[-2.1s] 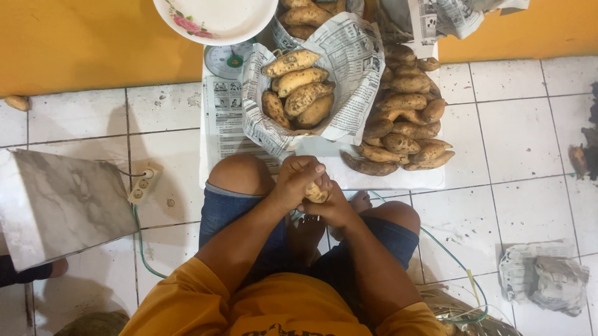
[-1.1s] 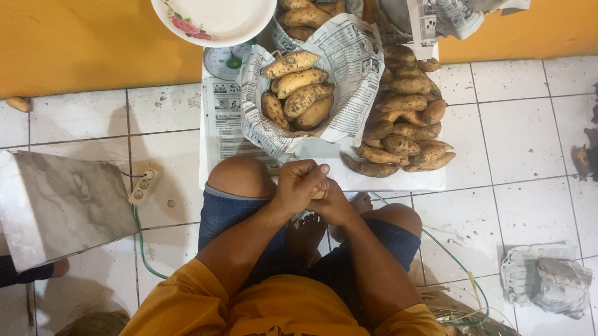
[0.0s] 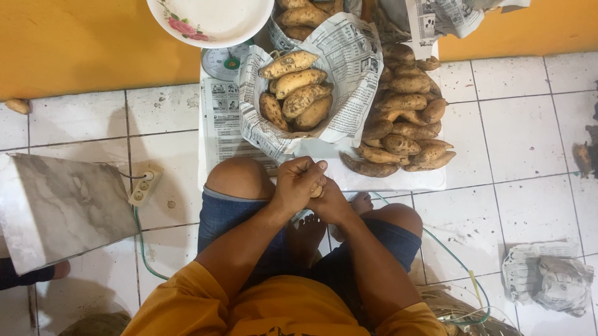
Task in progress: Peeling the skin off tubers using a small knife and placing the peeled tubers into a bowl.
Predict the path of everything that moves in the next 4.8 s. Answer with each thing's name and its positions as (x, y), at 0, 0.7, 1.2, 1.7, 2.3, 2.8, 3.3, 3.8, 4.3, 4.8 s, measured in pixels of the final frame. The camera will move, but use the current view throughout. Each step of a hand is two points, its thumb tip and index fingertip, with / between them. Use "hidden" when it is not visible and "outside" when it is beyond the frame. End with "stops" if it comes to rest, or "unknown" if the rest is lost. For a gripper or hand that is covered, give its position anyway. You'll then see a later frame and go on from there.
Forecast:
left hand: (324, 165)/(318, 185) (325, 166)/(318, 185) (331, 177)/(318, 197) (335, 177)/(323, 193) (326, 164)/(319, 183) (322, 160)/(314, 182) (327, 163)/(317, 185) (328, 165)/(318, 187) (330, 166)/(320, 186) (324, 162)/(309, 183)
right hand: (300, 202)/(303, 191) (300, 203)/(305, 195) (307, 221)/(304, 208) (305, 217)/(302, 201) (303, 208)/(302, 196) (296, 207)/(298, 193) (298, 208)/(299, 194) (298, 209)/(299, 195) (299, 210)/(300, 195) (305, 218)/(300, 204)

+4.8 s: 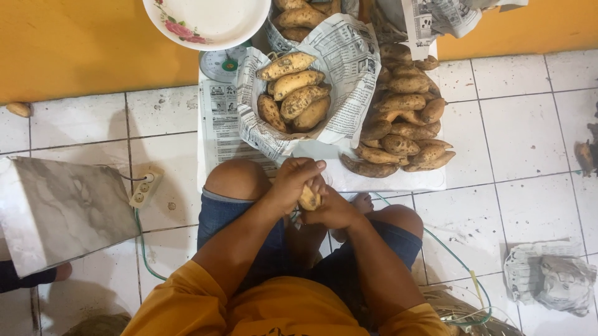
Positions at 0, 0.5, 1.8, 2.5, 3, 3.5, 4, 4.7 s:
left hand: (323, 165)/(308, 185) (306, 150)/(298, 176) (330, 177)/(321, 191) (332, 172)/(321, 191) (330, 170)/(318, 190) (324, 164)/(318, 189) (332, 183)/(320, 201) (324, 159)/(310, 178)
right hand: (304, 220)/(300, 206) (301, 210)/(301, 193) (304, 212)/(305, 203) (304, 207)/(307, 204) (306, 209)/(308, 203) (302, 205)/(305, 190) (309, 227)/(306, 214) (309, 210)/(307, 197)

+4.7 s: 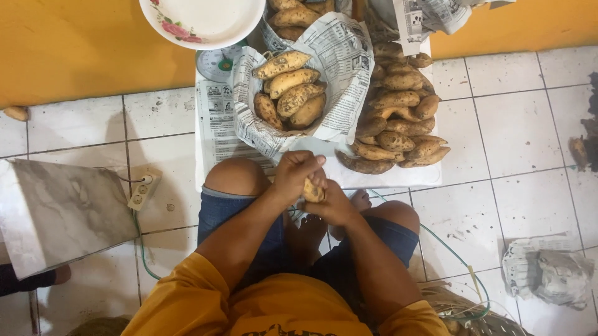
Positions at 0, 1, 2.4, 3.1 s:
yellow-brown sweet potato: (313, 190) (340, 173) stops
left hand: (322, 159)/(309, 177) (335, 169)/(335, 170) (339, 176)/(343, 172) (340, 178)/(342, 173)
right hand: (308, 210)/(306, 197) (366, 146)/(359, 147) (364, 150)/(349, 143) (363, 150)/(349, 143)

